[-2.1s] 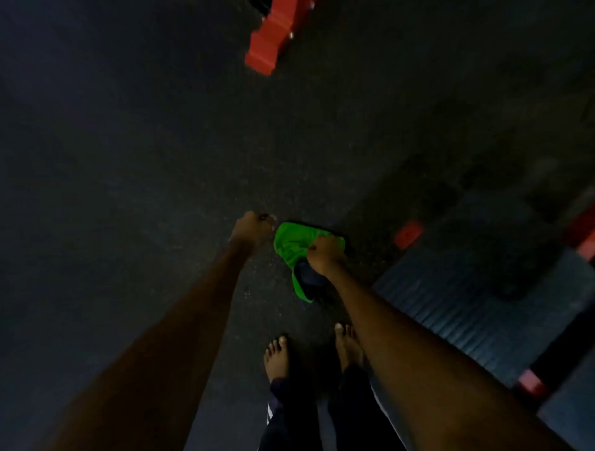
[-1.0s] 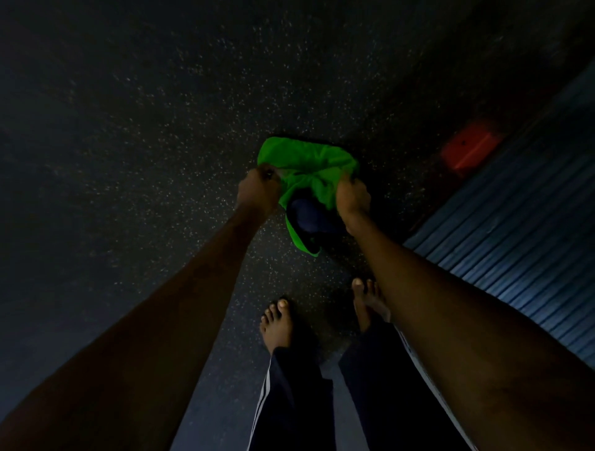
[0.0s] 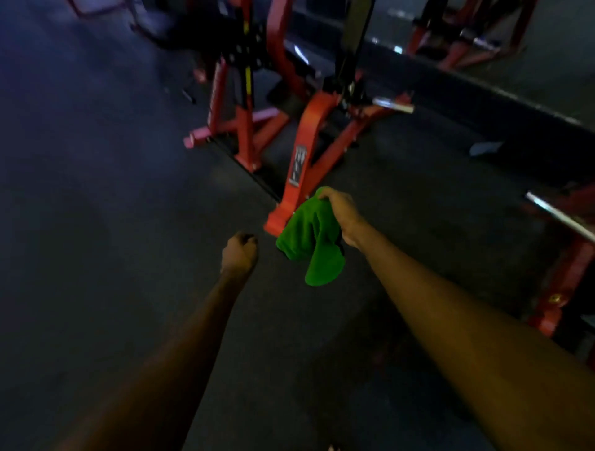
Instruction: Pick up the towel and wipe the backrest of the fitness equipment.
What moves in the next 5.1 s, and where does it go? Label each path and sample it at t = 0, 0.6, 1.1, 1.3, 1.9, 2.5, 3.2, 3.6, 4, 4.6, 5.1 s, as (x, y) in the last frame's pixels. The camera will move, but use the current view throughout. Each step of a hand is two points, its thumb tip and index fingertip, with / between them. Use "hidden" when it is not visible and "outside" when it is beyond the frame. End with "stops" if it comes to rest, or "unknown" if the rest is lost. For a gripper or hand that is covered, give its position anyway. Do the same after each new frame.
green and dark towel: (313, 237) outside outside outside outside outside hidden hidden hidden hidden outside
left hand: (251, 238)/(255, 239) outside outside outside outside outside unknown

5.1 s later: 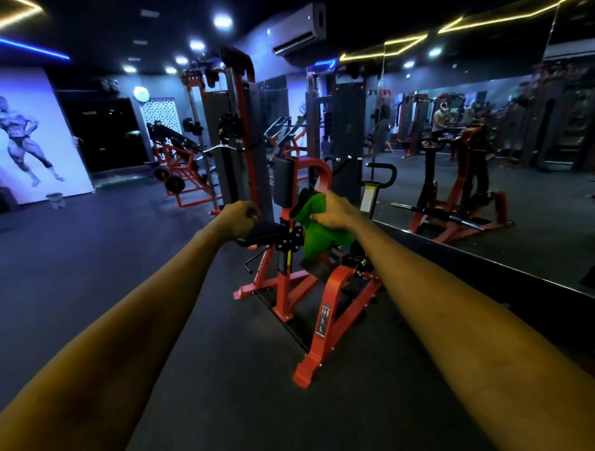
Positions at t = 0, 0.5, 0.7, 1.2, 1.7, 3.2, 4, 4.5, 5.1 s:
green and dark towel: (322, 231) (297, 237) (287, 228) (283, 210) (277, 193) (284, 166) (281, 173) stops
left hand: (248, 219)/(256, 214) (236, 224)/(243, 225) (232, 217)/(239, 218) (234, 200)/(239, 201) (240, 185)/(244, 184) (274, 165)/(280, 159) (279, 164)/(285, 158) stops
right hand: (312, 217)/(324, 197) (282, 227)/(292, 215) (274, 220)/(286, 210) (272, 204)/(280, 197) (271, 187)/(277, 181) (277, 169)/(283, 159) (278, 174)/(284, 165) (281, 173)/(287, 165) (281, 174)/(291, 168)

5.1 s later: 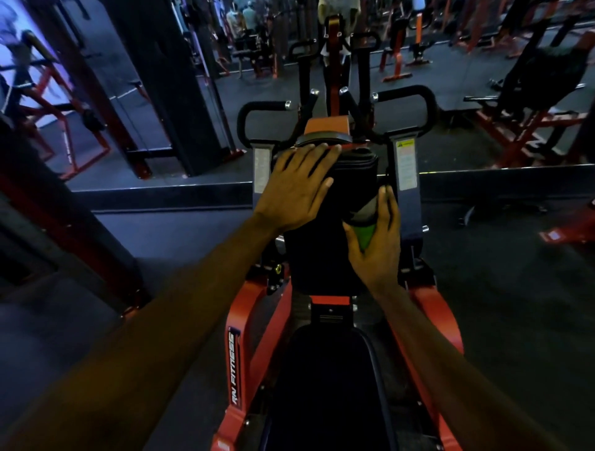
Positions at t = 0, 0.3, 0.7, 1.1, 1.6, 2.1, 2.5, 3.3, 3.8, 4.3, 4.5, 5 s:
green and dark towel: (365, 223) (366, 203) (372, 192) (367, 254) (370, 236) (365, 247) (369, 228) (362, 241) (361, 250) (347, 240) (336, 244) (326, 265)
left hand: (327, 176)/(332, 145) (327, 176)/(328, 145) (326, 176)/(326, 146) (327, 174)/(328, 143) (333, 178)/(328, 145) (334, 178)/(327, 145) (334, 177)/(326, 144) (331, 178)/(326, 145) (309, 299)/(294, 269) (336, 361)/(326, 343) (336, 362)/(326, 342) (340, 368)/(321, 340)
right hand: (349, 215)/(387, 183) (344, 203)/(382, 167) (351, 186)/(390, 152) (346, 252)/(380, 221) (356, 230)/(382, 201) (344, 249)/(372, 219) (353, 222)/(381, 195) (344, 237)/(376, 210) (338, 254)/(351, 224) (319, 262)/(302, 240) (320, 264)/(290, 250) (327, 284)/(294, 276)

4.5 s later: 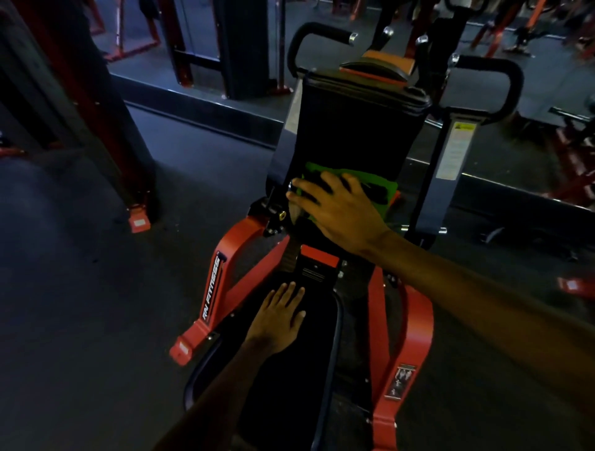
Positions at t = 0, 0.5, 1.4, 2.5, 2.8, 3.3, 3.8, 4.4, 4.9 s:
green and dark towel: (346, 197) (327, 217) (313, 209) (324, 175) (313, 203) (305, 186) (311, 212) (318, 226) (315, 218)
left hand: (302, 313)/(300, 293) (303, 319)/(296, 290) (303, 317)/(297, 286) (307, 315)/(303, 285) stops
right hand: (321, 212)/(295, 185) (321, 237)/(291, 216) (296, 231)/(277, 211) (312, 198)/(283, 172) (305, 222)/(277, 205) (299, 202)/(276, 180) (298, 229)/(281, 214) (303, 245)/(290, 235) (304, 228)/(282, 218)

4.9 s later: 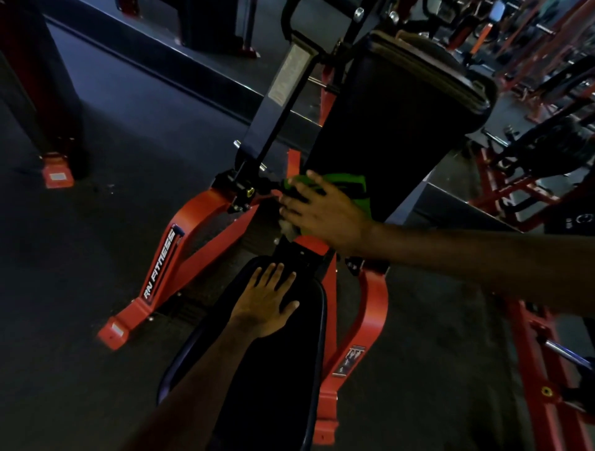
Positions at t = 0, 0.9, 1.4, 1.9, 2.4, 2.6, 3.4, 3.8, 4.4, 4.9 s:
green and dark towel: (326, 204) (321, 171) (330, 156) (333, 146) (340, 144) (367, 111) (380, 98) (374, 98) (382, 78) (411, 97)
left hand: (297, 301)/(293, 268) (295, 293)/(289, 268) (294, 292)/(288, 265) (293, 294)/(287, 269) (293, 290)/(289, 262) (293, 290)/(289, 261) (296, 236)/(283, 202) (312, 214)/(305, 173) (320, 207)/(321, 165) (318, 208)/(321, 165)
right hand: (313, 213)/(288, 199) (284, 193)/(287, 170) (299, 182)/(302, 161) (300, 174)/(302, 150) (313, 170)/(310, 143) (325, 143)/(324, 107) (339, 131)/(333, 84) (332, 134)/(323, 99) (334, 110)/(335, 66) (354, 131)/(350, 70)

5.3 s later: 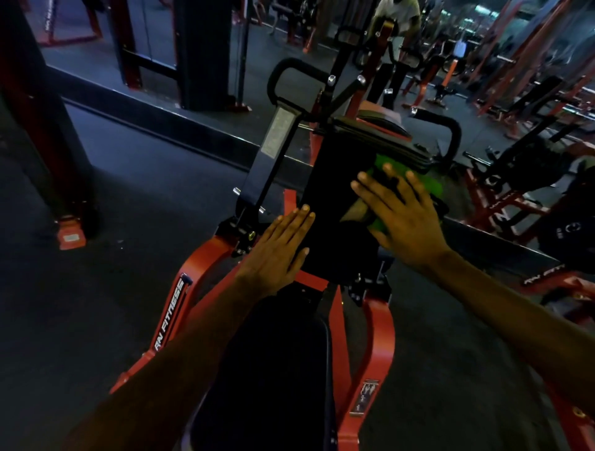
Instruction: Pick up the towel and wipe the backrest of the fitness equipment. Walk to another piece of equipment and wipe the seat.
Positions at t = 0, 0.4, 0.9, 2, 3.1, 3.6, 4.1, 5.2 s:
green and dark towel: (395, 195) (374, 232) (381, 236) (344, 277) (353, 284) (363, 255) (354, 304) outside
left hand: (304, 245)/(307, 212) (316, 214)/(324, 182) (333, 206)/(341, 171) (346, 209)/(350, 166) (344, 209)/(350, 168) (342, 210)/(347, 170) (314, 238)/(318, 204) (591, 399)/(552, 390)
right hand: (372, 223)/(360, 179) (358, 247)/(335, 219) (360, 249)/(366, 213) (327, 287)/(320, 257) (347, 294)/(319, 271) (352, 254)/(375, 226) (346, 309)/(353, 272) outside

